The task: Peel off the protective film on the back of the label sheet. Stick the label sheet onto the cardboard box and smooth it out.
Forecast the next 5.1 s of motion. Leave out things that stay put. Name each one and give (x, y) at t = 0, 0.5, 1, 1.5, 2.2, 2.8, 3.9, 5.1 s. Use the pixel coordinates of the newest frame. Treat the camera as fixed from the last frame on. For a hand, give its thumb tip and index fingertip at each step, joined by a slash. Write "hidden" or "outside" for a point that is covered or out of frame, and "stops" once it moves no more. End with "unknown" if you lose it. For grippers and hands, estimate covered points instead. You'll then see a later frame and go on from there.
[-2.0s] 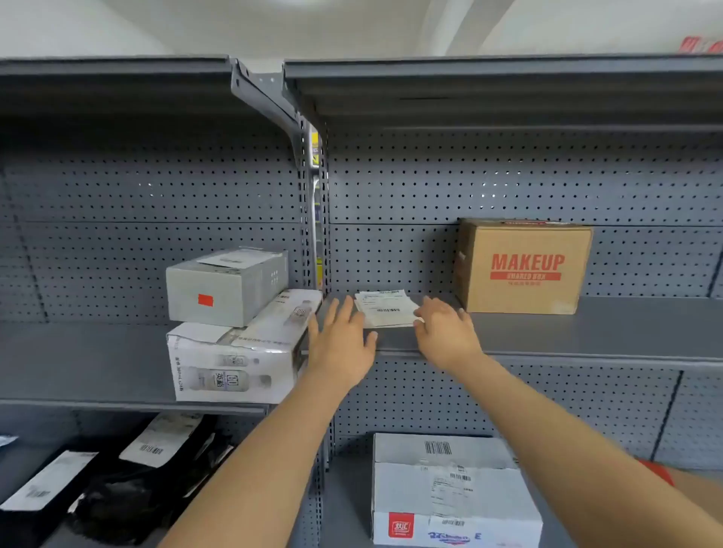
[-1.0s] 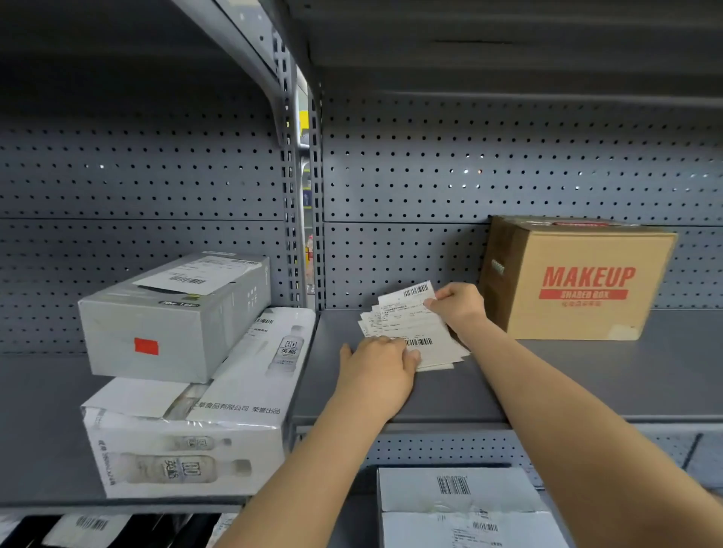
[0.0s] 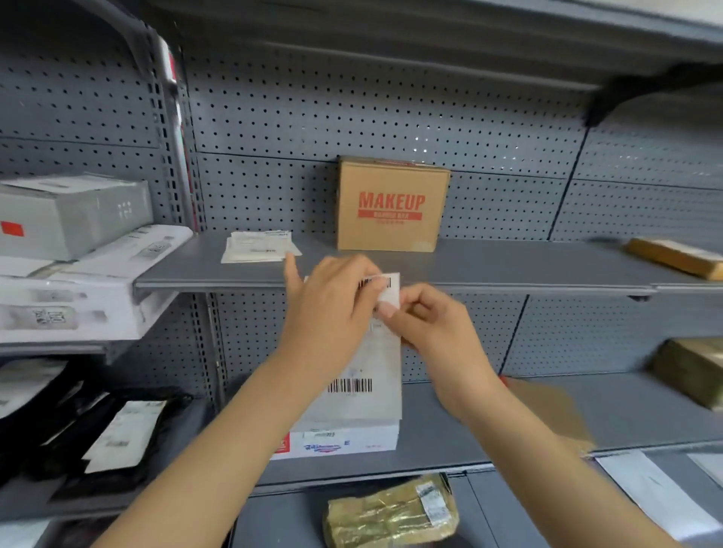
white printed shipping label: (364, 350) outside (511, 539) (559, 463) (536, 434) (487, 413) (403, 402) (521, 470)
translucent label backing film: hidden hidden hidden hidden hidden (538, 437) (559, 423) outside
left hand: (379, 275)/(377, 286) (529, 409)/(515, 433) (540, 409)/(522, 421) (523, 410)/(531, 414) (503, 401)/(510, 415) (436, 395)/(444, 397) (337, 390)/(344, 389) (491, 455)/(500, 457)
right hand: (380, 310)/(385, 317) (548, 421)/(554, 435) (540, 419)/(554, 434) (539, 403)/(545, 415) (511, 406)/(522, 418) (536, 404)/(542, 412) (609, 409)/(620, 421) outside

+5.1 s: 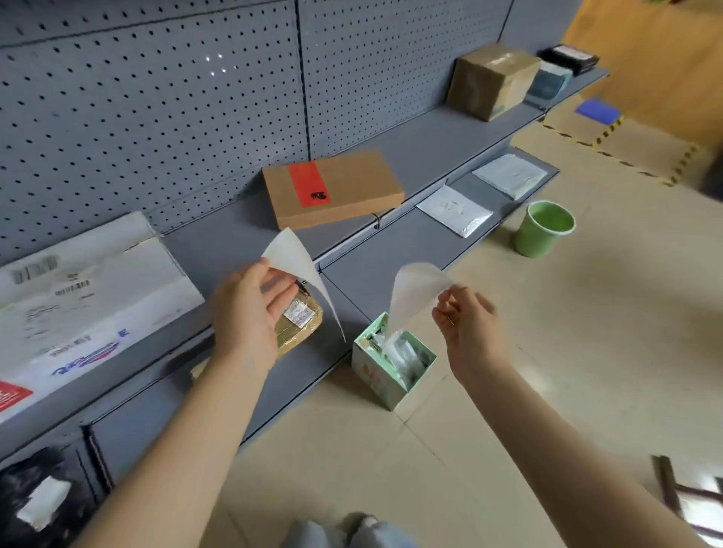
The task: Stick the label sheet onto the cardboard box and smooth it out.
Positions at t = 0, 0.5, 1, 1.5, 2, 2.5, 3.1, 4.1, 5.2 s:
white printed shipping label: (298, 263) (339, 329) (333, 343) (337, 346) (324, 289) (293, 238) (148, 118) outside outside
translucent label backing film: (412, 292) (401, 350) (387, 358) (386, 353) (385, 353) (385, 353) (385, 353) hidden hidden
left hand: (266, 261)/(276, 259) (320, 317)/(323, 318) (318, 335)/(323, 335) (322, 335)/(327, 336) (311, 286)/(319, 285) (245, 233)/(275, 223) (90, 121)/(93, 123) unknown
right hand: (448, 292)/(449, 294) (412, 332)/(409, 334) (401, 348)/(397, 352) (397, 332)/(394, 327) (349, 295)/(348, 293) (324, 239)/(325, 241) (218, 90)/(226, 109) outside outside

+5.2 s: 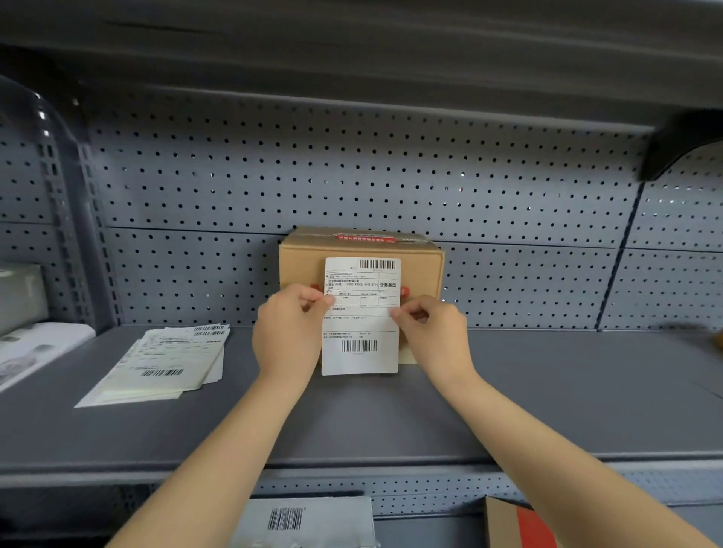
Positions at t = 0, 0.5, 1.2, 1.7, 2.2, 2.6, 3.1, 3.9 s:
left hand: (328, 292)/(324, 298) (327, 285)/(323, 293) (318, 333)/(357, 292) (316, 310)/(358, 266) (297, 304)/(339, 259) (309, 348)/(361, 311) (300, 355)/(352, 333) (293, 360)/(333, 340)
right hand: (395, 307)/(397, 318) (392, 304)/(397, 316) (409, 338)/(378, 310) (422, 318)/(381, 283) (423, 302)/(391, 272) (415, 346)/(381, 319) (414, 372)/(383, 351) (415, 367)/(379, 348)

